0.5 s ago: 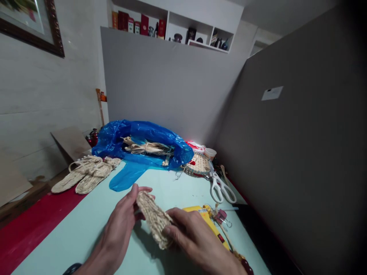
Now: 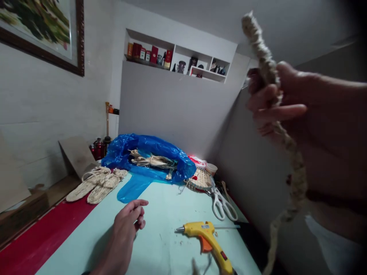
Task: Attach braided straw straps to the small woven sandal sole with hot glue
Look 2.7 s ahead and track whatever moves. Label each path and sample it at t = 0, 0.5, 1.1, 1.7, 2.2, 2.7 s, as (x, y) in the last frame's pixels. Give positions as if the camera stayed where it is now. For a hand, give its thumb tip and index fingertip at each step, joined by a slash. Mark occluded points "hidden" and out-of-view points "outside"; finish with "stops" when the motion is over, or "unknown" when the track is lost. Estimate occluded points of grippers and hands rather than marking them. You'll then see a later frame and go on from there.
small woven straw sandal sole with trailing braid: (264, 61) (164, 189) (166, 192) (158, 217) (159, 242) (159, 235)
right hand: (266, 88)/(240, 84) (161, 184)/(159, 183) (167, 199)/(162, 199) (172, 222)/(170, 230) (170, 235)/(163, 242) (169, 219)/(176, 237)

